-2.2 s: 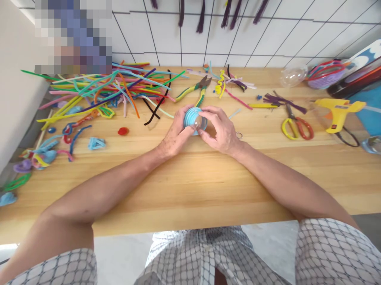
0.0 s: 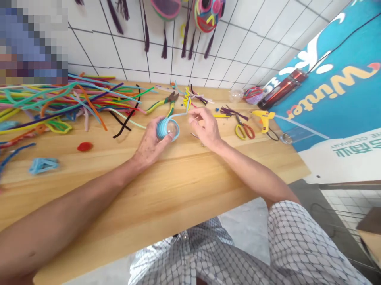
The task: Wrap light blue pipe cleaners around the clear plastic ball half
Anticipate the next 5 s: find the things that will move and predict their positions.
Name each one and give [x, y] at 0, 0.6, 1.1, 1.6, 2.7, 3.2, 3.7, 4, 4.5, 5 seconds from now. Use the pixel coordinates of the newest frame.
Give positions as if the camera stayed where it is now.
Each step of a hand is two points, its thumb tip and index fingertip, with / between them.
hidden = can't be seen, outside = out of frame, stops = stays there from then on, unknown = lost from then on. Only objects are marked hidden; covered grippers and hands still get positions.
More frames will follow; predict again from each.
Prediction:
clear plastic ball half wrapped in light blue pipe cleaner: [168, 129] [172, 133] [173, 133] [173, 134] [176, 139] stops
yellow hot glue gun: [264, 118] [264, 118] [261, 115] [197, 117] [191, 128] stops
left hand: [174, 135]/[166, 118] [177, 141]/[170, 122] [178, 141]/[173, 121] [179, 141]/[174, 123] [183, 149]/[180, 128] stops
right hand: [189, 119]/[189, 115] [264, 125]/[278, 127] [259, 122]/[268, 119] [199, 127]/[207, 124] [196, 134]/[200, 132] [198, 136]/[199, 129] [201, 136]/[201, 132] [201, 134]/[203, 133] [203, 135]/[205, 134] [203, 135]/[207, 136]

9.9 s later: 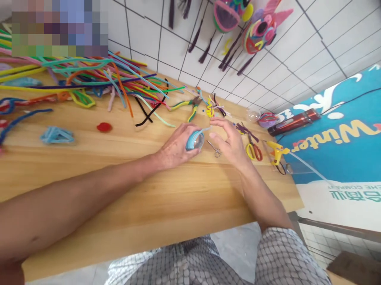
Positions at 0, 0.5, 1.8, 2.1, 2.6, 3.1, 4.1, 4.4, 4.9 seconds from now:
left hand: [197, 149]/[201, 131] [199, 150]/[201, 131] [198, 140]/[204, 134] [197, 142]/[205, 134] [198, 144]/[204, 137] [199, 140]/[204, 136] [193, 136]/[197, 130] [192, 135]/[197, 129] [192, 141]/[197, 128]
right hand: [209, 134]/[209, 126] [201, 132]/[203, 134] [202, 134]/[203, 136] [201, 134]/[203, 136] [204, 135]/[204, 136] [202, 134]/[203, 137] [199, 140]/[197, 133] [192, 146]/[196, 132] [193, 146]/[197, 133]

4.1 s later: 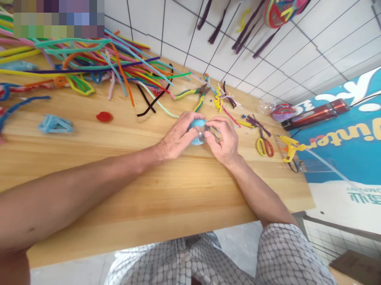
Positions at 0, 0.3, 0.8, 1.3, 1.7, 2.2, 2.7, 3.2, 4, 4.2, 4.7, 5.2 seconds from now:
right hand: [206, 132]/[204, 125] [198, 140]/[203, 124] [199, 139]/[204, 124] [202, 134]/[205, 126] [201, 136]/[207, 127] [201, 138]/[206, 127] [200, 139]/[205, 128] [200, 139]/[205, 127] [193, 142]/[203, 126] stops

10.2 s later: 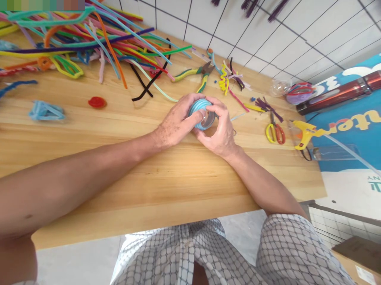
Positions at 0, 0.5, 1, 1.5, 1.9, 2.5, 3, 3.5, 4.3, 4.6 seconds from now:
left hand: [203, 113]/[208, 102] [206, 110]/[205, 101] [203, 111]/[206, 101] [201, 116]/[207, 99] [201, 121]/[207, 97] [204, 123]/[208, 98] [204, 126]/[208, 97] [205, 124]/[207, 96] [207, 127]/[207, 96] [203, 121]/[208, 96]

